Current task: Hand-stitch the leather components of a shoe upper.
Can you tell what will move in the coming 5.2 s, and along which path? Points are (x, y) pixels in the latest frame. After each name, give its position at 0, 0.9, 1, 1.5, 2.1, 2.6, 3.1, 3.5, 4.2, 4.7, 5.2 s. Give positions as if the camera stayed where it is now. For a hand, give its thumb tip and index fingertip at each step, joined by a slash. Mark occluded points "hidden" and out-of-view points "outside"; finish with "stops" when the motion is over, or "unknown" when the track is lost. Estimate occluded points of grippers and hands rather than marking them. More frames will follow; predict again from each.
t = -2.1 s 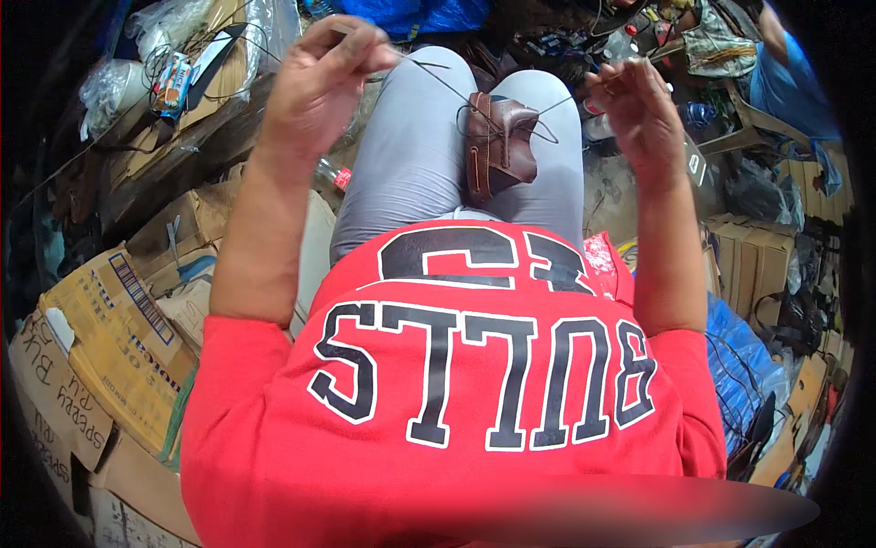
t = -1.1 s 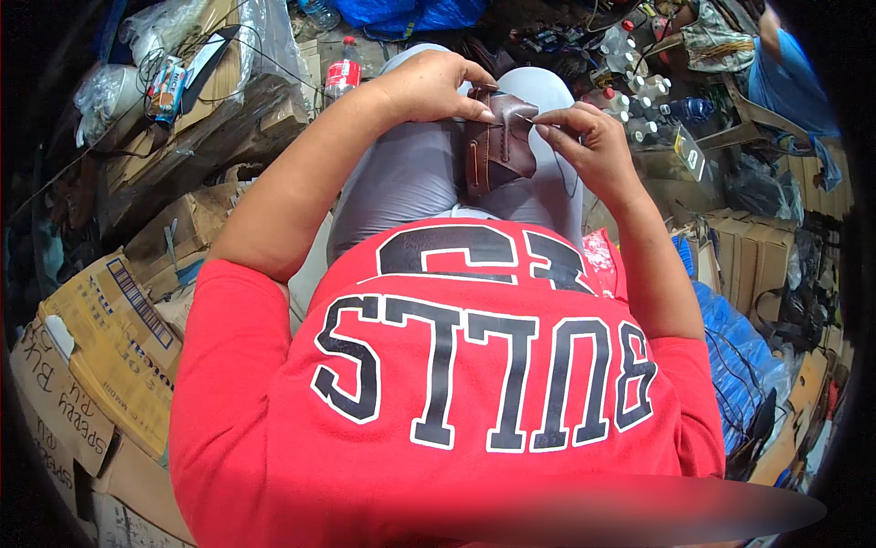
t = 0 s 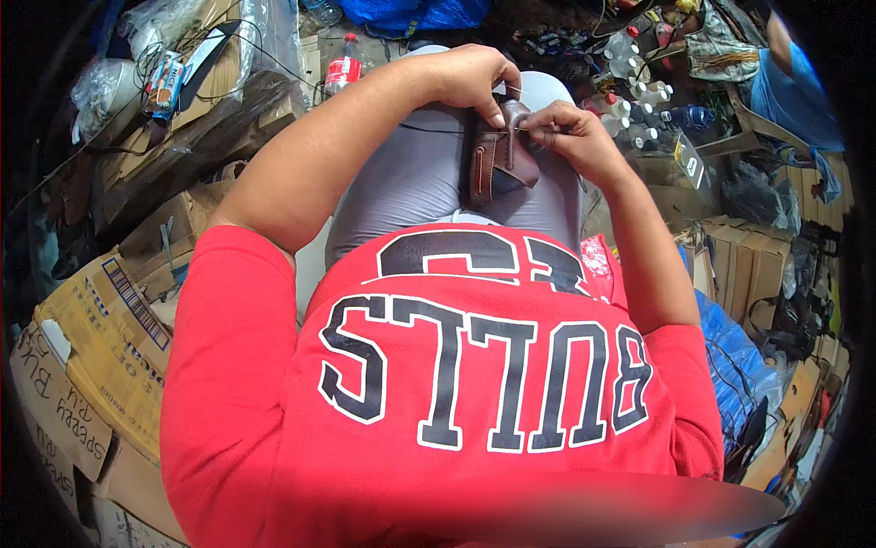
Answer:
metal sewing needle: (521, 127) (519, 130) (518, 130) (522, 132) (517, 127) (516, 124) (500, 127) (486, 128) (343, 81) (257, 91) hidden
metal sewing needle: hidden (494, 130) (493, 129) (505, 134) (500, 124) (496, 123) (514, 126) (517, 129) (634, 127) (693, 140) (525, 140)
dark stitching thread: (427, 130) (537, 154) (536, 153) (394, 105) (501, 131) (497, 129) (497, 135) (496, 136) (501, 122) (496, 117) (565, 181)
left hand: (494, 123)/(512, 92) (468, 124)/(481, 121) (468, 124)/(481, 121) (485, 137)/(500, 134) (474, 120)/(493, 115) (475, 126)/(490, 117) (491, 128)/(490, 118) (471, 124)/(472, 117) (344, 92)/(344, 93) (250, 64)/(248, 72) (473, 107)/(493, 80)
right hand: (531, 135)/(525, 128) (551, 144)/(524, 129) (549, 143)/(522, 129) (548, 147)/(524, 131) (536, 143)/(518, 124) (523, 140)/(513, 116) (516, 127)/(518, 124) (533, 133)/(534, 129) (645, 118)/(638, 117) (715, 135)/(708, 134) (546, 145)/(540, 135)

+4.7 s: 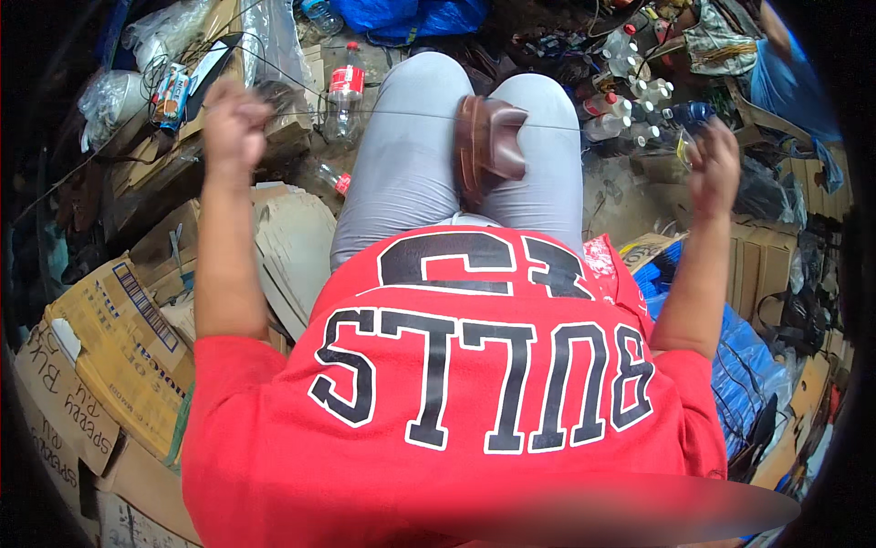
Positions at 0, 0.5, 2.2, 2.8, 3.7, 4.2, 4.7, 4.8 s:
brown leather shoe upper: (489, 145) (490, 148) (504, 156) stops
metal sewing needle: (260, 103) hidden hidden (481, 119) (496, 130) stops
metal sewing needle: (690, 134) (522, 143) (520, 132) stops
dark stitching thread: (490, 121) (562, 182) (537, 146) (535, 155) (531, 148) stops
left hand: (253, 77)/(251, 85) (469, 112)/(487, 85) (490, 131)/(505, 99) (457, 112)/(482, 100) (471, 125)/(483, 127) (461, 134)/(480, 131) (468, 124)/(488, 119) (461, 124)/(483, 119)
right hand: (711, 128)/(704, 128) (542, 147)/(536, 137) (535, 136)/(524, 127) (536, 148)/(519, 131) stops

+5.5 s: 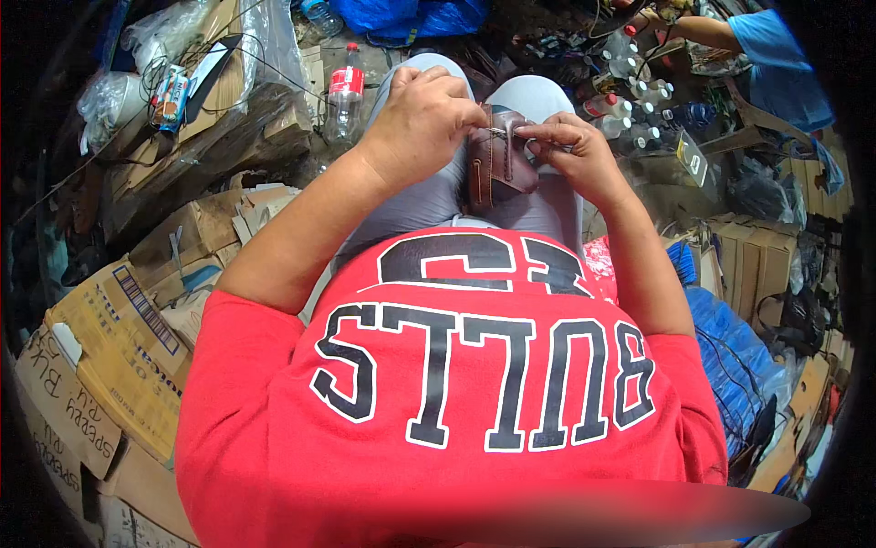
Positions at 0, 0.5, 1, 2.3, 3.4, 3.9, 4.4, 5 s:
brown leather shoe upper: (501, 156) (505, 155) (502, 156) (496, 158) (473, 157) (497, 159) (491, 161) (495, 153)
metal sewing needle: (494, 129) (495, 126) (495, 132) (512, 125) (608, 156) hidden hidden (563, 73)
metal sewing needle: (516, 133) (520, 134) (515, 133) (487, 126) (449, 137) (499, 130) (493, 130) (389, 33)
dark stitching thread: (532, 153) (534, 154) (531, 151) (499, 132) (509, 139) (537, 158) (513, 146) (480, 113)
left hand: (473, 126)/(480, 126) (460, 122)/(483, 115) (467, 126)/(486, 124) (479, 134)/(484, 124) (418, 140)/(434, 136) (466, 127)/(473, 127) (453, 135)/(464, 133) (374, 31)/(396, 44)
right hand: (533, 151)/(520, 133) (543, 148)/(523, 132) (547, 143)/(520, 130) (509, 134)/(506, 122) (610, 150)/(606, 145) (543, 131)/(542, 126) (524, 142)/(517, 138) (604, 55)/(583, 49)

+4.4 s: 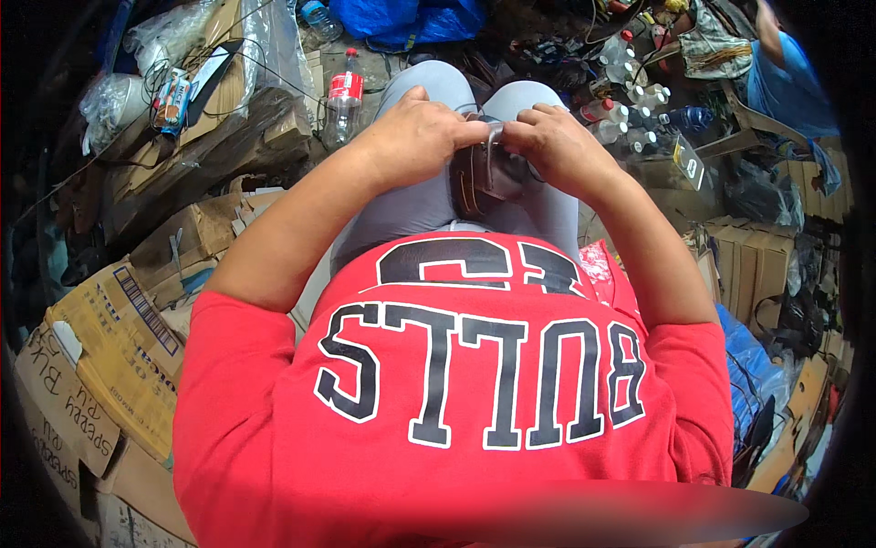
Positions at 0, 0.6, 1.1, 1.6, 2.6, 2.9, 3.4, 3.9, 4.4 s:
brown leather shoe upper: (489, 166) (492, 159) (492, 159) (492, 159) (494, 178) (513, 164) stops
metal sewing needle: hidden (561, 79) (526, 129) (571, 143) (520, 141) (546, 131) (545, 153) (539, 144) (535, 144)
metal sewing needle: (491, 136) (389, 40) (393, 45) (358, 46) hidden hidden hidden hidden hidden
dark stitching thread: (511, 151) (478, 118) (463, 121) (501, 134) (492, 162) (540, 139) (453, 140) stops
left hand: (452, 140)/(462, 138) (374, 38)/(395, 51) (395, 53)/(431, 78) (357, 45)/(393, 58) (469, 156)/(499, 126) (502, 138)/(513, 107) stops
right hand: (521, 147)/(514, 143) (601, 61)/(580, 55) (519, 126)/(522, 121) (570, 158)/(580, 150) (529, 155)/(528, 137) (556, 148)/(550, 131) (564, 165)/(559, 152) (558, 153)/(553, 143) (548, 152)/(542, 143)

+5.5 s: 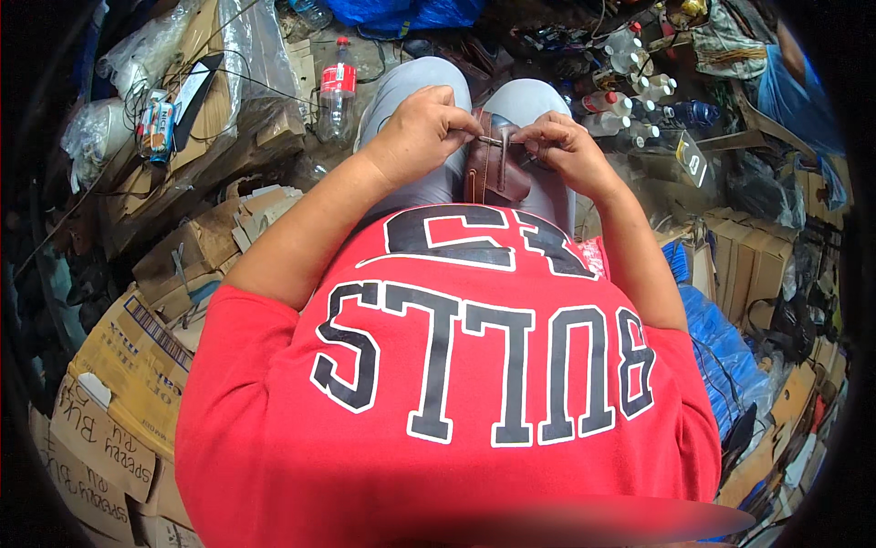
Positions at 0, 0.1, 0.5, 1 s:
dark stitching thread: (526, 159) (524, 158) (523, 159) (480, 148)
right hand: (534, 152)/(517, 141) (533, 154)/(518, 141) (531, 158)/(516, 144) (510, 151)/(505, 135)

